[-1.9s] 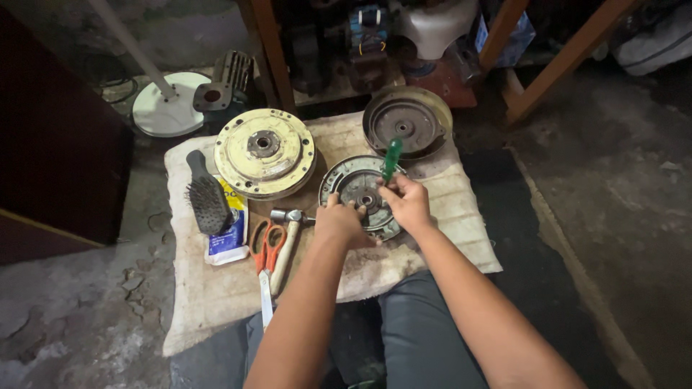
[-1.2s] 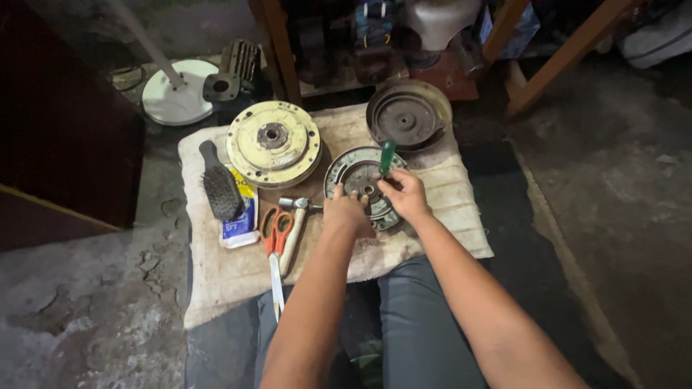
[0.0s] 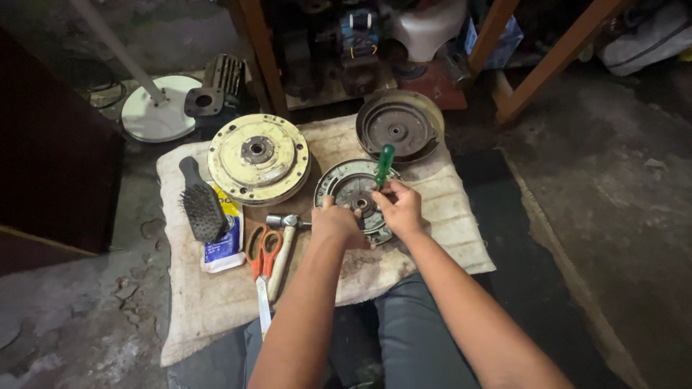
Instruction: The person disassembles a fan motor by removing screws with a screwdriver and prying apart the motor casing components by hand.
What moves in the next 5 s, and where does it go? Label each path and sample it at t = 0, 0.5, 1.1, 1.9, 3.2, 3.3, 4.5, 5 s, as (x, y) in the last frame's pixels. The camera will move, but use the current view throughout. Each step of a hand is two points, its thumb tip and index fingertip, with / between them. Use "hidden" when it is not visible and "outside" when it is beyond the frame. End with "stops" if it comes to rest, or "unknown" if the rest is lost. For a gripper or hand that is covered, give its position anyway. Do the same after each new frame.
green-handled screwdriver: (382, 178) (384, 174) (384, 178) (392, 175) (482, 120) (472, 122) (389, 181) (390, 171)
right hand: (374, 195)/(375, 188) (375, 194)/(373, 186) (379, 193)/(374, 184) (382, 193)/(381, 186) (456, 123)/(462, 118) (447, 128)/(452, 123) (370, 179)/(375, 174) (371, 183)/(376, 181)

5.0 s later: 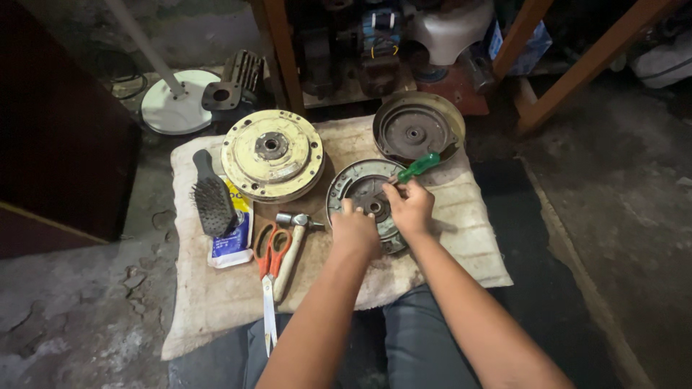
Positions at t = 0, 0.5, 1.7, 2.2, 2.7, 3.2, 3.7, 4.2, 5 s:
green-handled screwdriver: (407, 174) (405, 177) (382, 175) (384, 167) (374, 161) (382, 162) (380, 153) (382, 159) (386, 183)
left hand: (376, 250)/(369, 221) (375, 250)/(367, 223) (377, 230)/(375, 198) (391, 174)/(390, 153) (384, 165)/(378, 142) (386, 167)/(385, 149) (388, 235)/(341, 173) (387, 236)/(341, 174) (373, 187)/(372, 178)
right hand: (386, 185)/(392, 183) (387, 185)/(391, 183) (377, 184)/(379, 178) (380, 185)/(380, 179) (379, 193)/(375, 186) (392, 164)/(385, 144) (376, 130)/(370, 140) (372, 127)/(377, 147) (374, 189)/(371, 177)

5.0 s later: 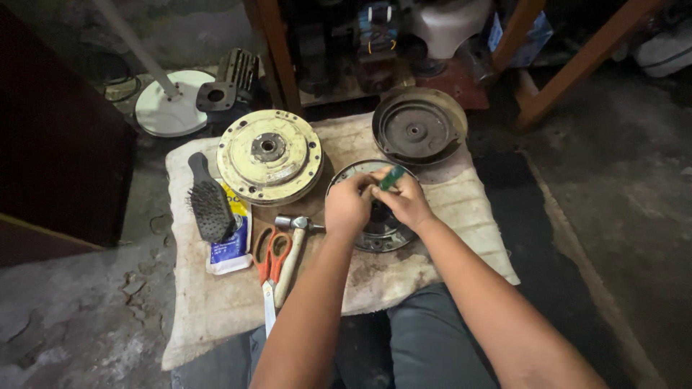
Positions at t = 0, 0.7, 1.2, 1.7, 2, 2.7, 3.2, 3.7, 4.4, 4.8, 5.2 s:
green-handled screwdriver: (385, 184) (384, 170) (379, 173) (379, 163) (383, 164) (376, 162) (375, 163) (376, 160) (368, 162) (374, 166) (385, 162)
left hand: (371, 188)/(371, 179) (395, 260)/(369, 203) (392, 261)/(359, 213) (390, 262)/(353, 217) stops
right hand: (373, 191)/(369, 178) (374, 182)/(376, 166) (373, 184)/(375, 174) (376, 182)/(376, 175) (379, 181)/(374, 174) (371, 181)/(367, 171) (372, 181)/(368, 170) (371, 178)/(371, 163) (368, 175)/(371, 154) (367, 181)/(371, 164) (370, 179)/(375, 156)

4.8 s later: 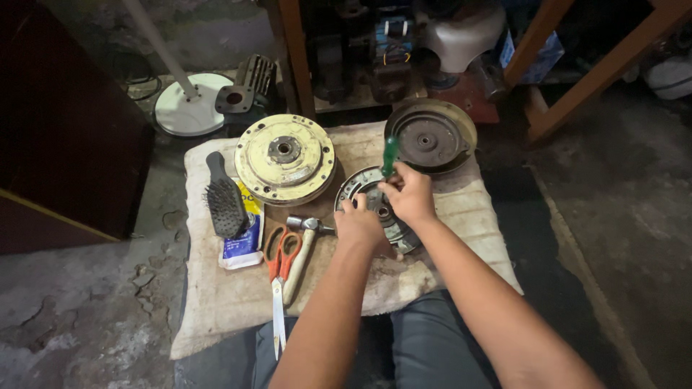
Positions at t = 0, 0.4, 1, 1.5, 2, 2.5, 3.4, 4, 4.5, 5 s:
green-handled screwdriver: (388, 171) (399, 167) (406, 165) (387, 194) (431, 154) (400, 211) (396, 217) stops
left hand: (398, 263)/(368, 222) (398, 264)/(368, 222) (397, 264)/(369, 225) (397, 263)/(371, 220) (399, 264)/(370, 224) (399, 261)/(370, 221) (387, 266)/(370, 215) (389, 267)/(367, 213) (385, 271)/(368, 220) (381, 270)/(368, 218)
right hand: (381, 185)/(385, 169) (383, 184)/(389, 161) (395, 172)/(395, 162) (382, 203)/(390, 195) (413, 150)/(418, 161) (395, 222)/(395, 207) (394, 225)/(395, 207) stops

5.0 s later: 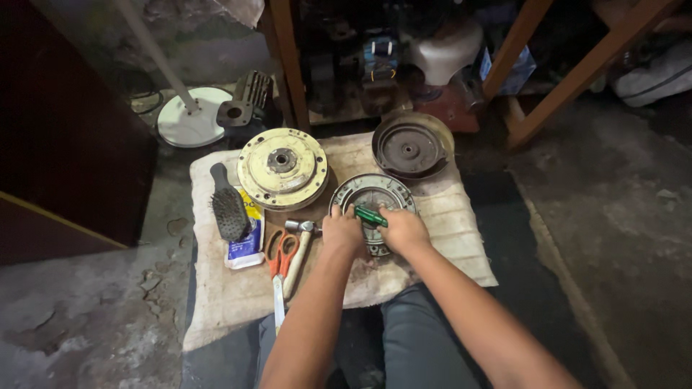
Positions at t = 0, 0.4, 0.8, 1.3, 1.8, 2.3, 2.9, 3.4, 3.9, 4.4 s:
green-handled screwdriver: (383, 221) (392, 188) (380, 194) (380, 197) (374, 200) (376, 203) (372, 182) (367, 187) hidden hidden
right hand: (379, 229)/(380, 214) (380, 195)/(381, 186) (370, 200)/(373, 191) (369, 206)/(371, 195) (368, 210)/(366, 195) (369, 211)/(366, 183) (360, 166)/(364, 170) (358, 169)/(357, 184) (341, 157)/(351, 175) (371, 188)/(366, 181)

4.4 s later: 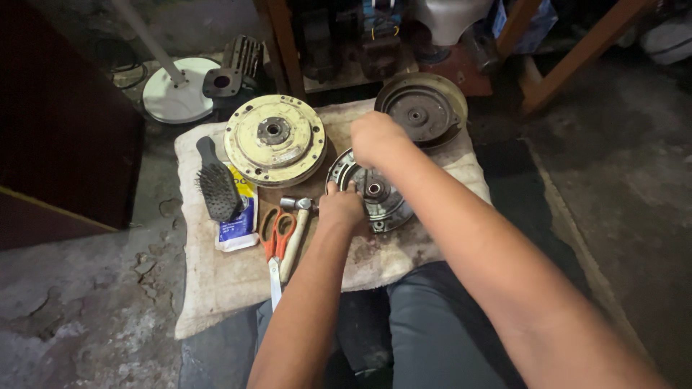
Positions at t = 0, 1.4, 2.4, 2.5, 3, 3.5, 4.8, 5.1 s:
green-handled screwdriver: hidden (361, 157) (365, 152) (364, 151) (352, 150) (355, 152) (394, 194) (406, 193)
left hand: (369, 245)/(357, 198) (368, 240)/(351, 188) (370, 246)/(356, 204) (369, 245)/(356, 203) (368, 243)/(353, 205) (368, 243)/(354, 202) (370, 223)/(368, 194) (365, 190)/(363, 189)
right hand: (370, 157)/(365, 150) (372, 120)/(355, 130) (346, 140)/(347, 127) (347, 142)/(351, 122) (343, 145)/(342, 131) (348, 146)/(353, 140) (388, 197)/(379, 173) (386, 196)/(379, 177)

